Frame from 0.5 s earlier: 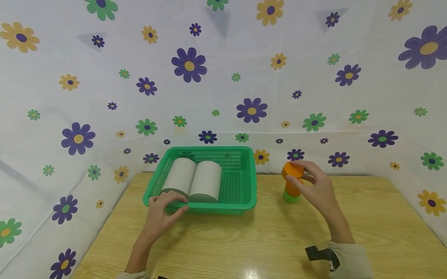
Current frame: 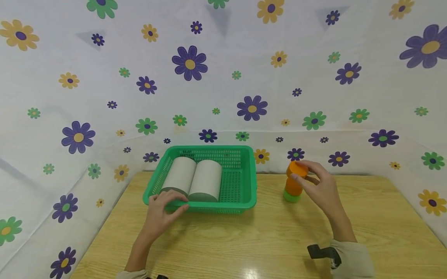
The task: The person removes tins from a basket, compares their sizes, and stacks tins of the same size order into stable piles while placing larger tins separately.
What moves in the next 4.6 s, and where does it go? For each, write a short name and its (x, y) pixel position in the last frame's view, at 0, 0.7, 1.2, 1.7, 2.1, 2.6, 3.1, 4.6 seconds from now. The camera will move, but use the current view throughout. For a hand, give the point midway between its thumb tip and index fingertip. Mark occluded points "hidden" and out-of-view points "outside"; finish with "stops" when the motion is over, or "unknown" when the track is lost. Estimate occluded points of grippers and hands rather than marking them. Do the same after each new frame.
right hand: (294, 168) (295, 170) (294, 172) (293, 174) (293, 175) (292, 174) (296, 172) (256, 181)

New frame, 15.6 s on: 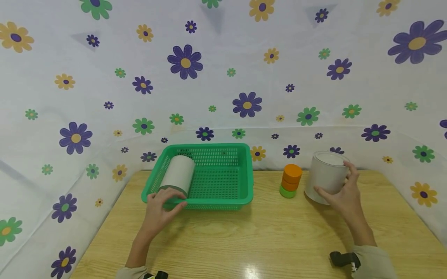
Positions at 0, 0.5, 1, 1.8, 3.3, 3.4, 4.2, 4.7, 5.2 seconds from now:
right hand: (329, 174) (326, 176) (325, 177) (333, 170) (307, 172) (303, 173) (277, 182) (265, 185) (242, 184)

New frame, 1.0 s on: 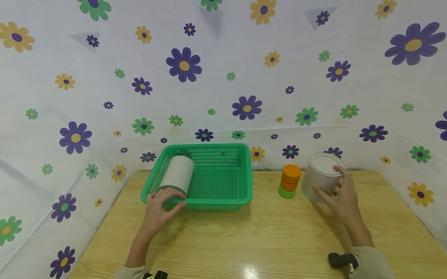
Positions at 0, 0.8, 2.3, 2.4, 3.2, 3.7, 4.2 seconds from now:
right hand: (324, 177) (331, 169) (306, 171) (302, 172) (276, 181) (264, 184) (242, 183)

